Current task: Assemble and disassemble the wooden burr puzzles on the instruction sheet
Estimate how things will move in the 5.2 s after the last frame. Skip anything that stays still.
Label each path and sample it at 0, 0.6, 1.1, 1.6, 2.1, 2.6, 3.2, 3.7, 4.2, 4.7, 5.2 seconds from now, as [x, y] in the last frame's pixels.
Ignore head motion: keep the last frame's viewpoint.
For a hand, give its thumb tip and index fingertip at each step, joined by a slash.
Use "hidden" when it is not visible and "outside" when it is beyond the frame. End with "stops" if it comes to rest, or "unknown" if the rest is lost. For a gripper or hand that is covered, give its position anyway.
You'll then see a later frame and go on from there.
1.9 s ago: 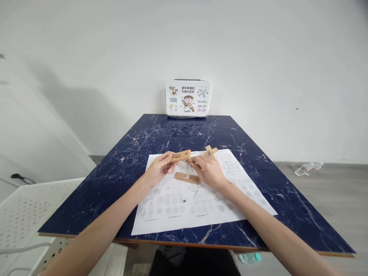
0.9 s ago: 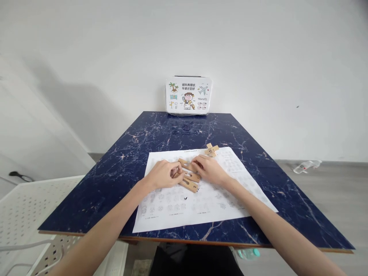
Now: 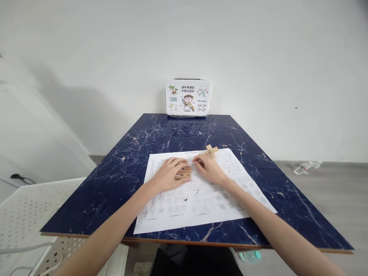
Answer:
brown wooden puzzle piece with side notch: [185, 172] hidden hidden [154, 160] stops
brown wooden puzzle piece with center slot: [185, 177] [163, 168] [148, 161] stops
brown wooden puzzle piece with side notch: [186, 169] hidden hidden [158, 157] stops
pale wooden cross burr puzzle: [211, 152] [211, 152] [211, 151] [188, 162] [178, 158] [183, 161] [184, 161] [184, 162] [183, 161] [183, 162] [190, 156]
left hand: [190, 180]/[191, 168] [172, 161]/[167, 154] [177, 164]/[174, 157] [182, 160]/[186, 157] [179, 160]/[183, 149] [187, 169]/[186, 152] [187, 167]/[189, 156] [177, 154]/[190, 160] [188, 173]/[185, 153] [187, 169]/[186, 155] [178, 174]/[178, 164]
right hand: [197, 162]/[194, 164] [203, 156]/[199, 155] [207, 152]/[209, 145] [186, 172]/[185, 154] [187, 166]/[191, 154] [189, 164]/[189, 162] [191, 164]/[188, 163] [192, 164]/[188, 162] [192, 164]/[189, 162] [188, 171]/[186, 171] [196, 155]/[197, 158]

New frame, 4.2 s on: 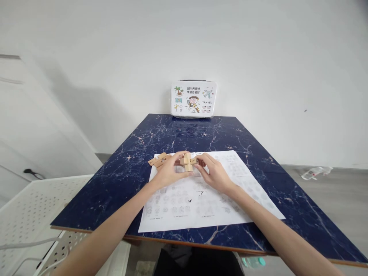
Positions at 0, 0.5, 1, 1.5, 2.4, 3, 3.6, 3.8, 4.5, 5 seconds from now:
pale wooden cross burr puzzle: [189, 162] [188, 163] [196, 156] [187, 163] [186, 171] [186, 170] [179, 163] [178, 163] [173, 162] [173, 162]
left hand: [193, 174]/[190, 153] [193, 170]/[191, 155] [183, 174]/[183, 164] [191, 173]/[188, 152] [187, 179]/[192, 166] [191, 175]/[193, 161] [180, 166]/[185, 157] [185, 170]/[191, 164] [187, 179]/[189, 175] [189, 180]/[190, 177]
right hand: [197, 165]/[195, 162] [193, 171]/[191, 172] [201, 156]/[202, 159] [193, 162]/[196, 167] [203, 157]/[204, 164] [193, 167]/[193, 166] [195, 169]/[192, 166] [194, 173]/[190, 173] [192, 182]/[188, 184] [192, 184]/[190, 186]

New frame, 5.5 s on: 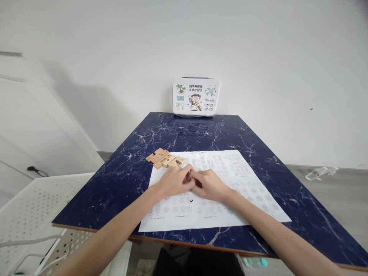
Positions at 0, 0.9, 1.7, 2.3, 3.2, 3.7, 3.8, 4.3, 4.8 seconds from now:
brown wooden puzzle piece with side notch: [163, 156] [163, 156] [163, 156] [163, 156] [163, 157] [159, 158] [159, 158] [159, 158] [156, 170]
left hand: [191, 180]/[189, 179] [190, 180]/[189, 179] [189, 180]/[189, 179] [188, 177]/[187, 173] [163, 159]/[154, 156] [157, 159]/[150, 156] [157, 158]/[150, 156] [157, 160]/[150, 158] [156, 156]/[152, 158]

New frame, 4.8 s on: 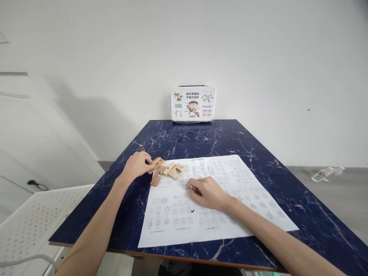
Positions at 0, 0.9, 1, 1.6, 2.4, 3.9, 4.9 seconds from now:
brown wooden puzzle piece with side notch: [158, 172] [156, 176] [156, 175] [156, 174] [153, 173] hidden [208, 176]
brown wooden puzzle piece with center slot: [155, 165] [153, 174] [153, 174] [153, 172] [149, 171] hidden [193, 162]
brown wooden puzzle piece with side notch: [156, 179] [157, 180] [157, 179] [158, 174] [155, 173] hidden [211, 167]
left hand: [156, 164]/[152, 167] [155, 176]/[151, 180] [156, 176]/[152, 179] [158, 178]/[151, 179] [155, 179]/[147, 179] unknown
right hand: [193, 190]/[188, 192] [193, 190]/[188, 191] [193, 190]/[188, 191] [193, 189]/[188, 190] [193, 189]/[188, 190] [192, 178]/[189, 178] [207, 158]/[205, 165]

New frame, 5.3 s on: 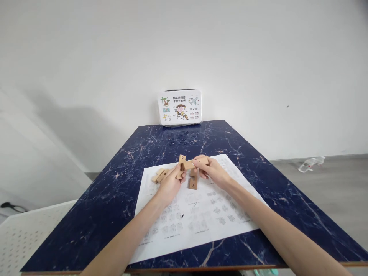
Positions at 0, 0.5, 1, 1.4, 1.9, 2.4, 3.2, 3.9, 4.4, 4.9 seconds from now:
brown wooden puzzle piece with side notch: [193, 180] [193, 180] [193, 180] [193, 180] [193, 180] [193, 180] [193, 180] [193, 179] [215, 180] [215, 180]
brown wooden puzzle piece with center slot: [182, 166] [181, 164] [180, 163] [186, 170] [184, 169] [185, 167] [170, 163] [177, 168] [177, 169] [180, 170]
brown wooden puzzle piece with side notch: [194, 163] [192, 164] [189, 166] [182, 168] [178, 169] [178, 167] [198, 167] [197, 162] [196, 157] [192, 166]
left hand: [183, 163]/[187, 166] [183, 165]/[187, 161] [181, 165]/[184, 156] [185, 166]/[190, 161] [184, 165]/[192, 162] [191, 171]/[191, 161] [175, 162]/[178, 160] [179, 162]/[183, 168] [178, 163]/[186, 166] [187, 175]/[188, 172]
right hand: [194, 161]/[194, 163] [191, 162]/[196, 165] [194, 161]/[194, 170] [189, 166]/[188, 173] [189, 166]/[189, 176] [188, 166]/[191, 177] [203, 156]/[208, 166] [188, 191]/[187, 170] [197, 157]/[195, 159] [193, 162]/[194, 162]

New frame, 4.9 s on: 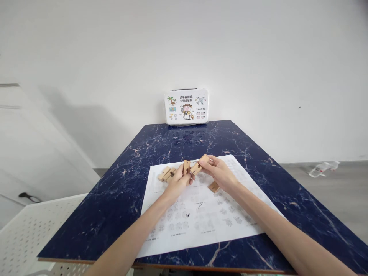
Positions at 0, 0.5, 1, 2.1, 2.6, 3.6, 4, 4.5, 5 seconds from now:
brown wooden puzzle piece with side notch: [199, 165] [199, 166] [197, 166] [196, 168] [194, 169] [190, 171] [190, 172] [188, 171] [187, 171]
right hand: [200, 160]/[200, 161] [197, 163]/[203, 168] [195, 164]/[200, 166] [194, 167]/[198, 171] [193, 168]/[196, 175] [190, 171]/[185, 177] [190, 172]/[184, 178] [188, 173]/[182, 183] [186, 175]/[180, 186]

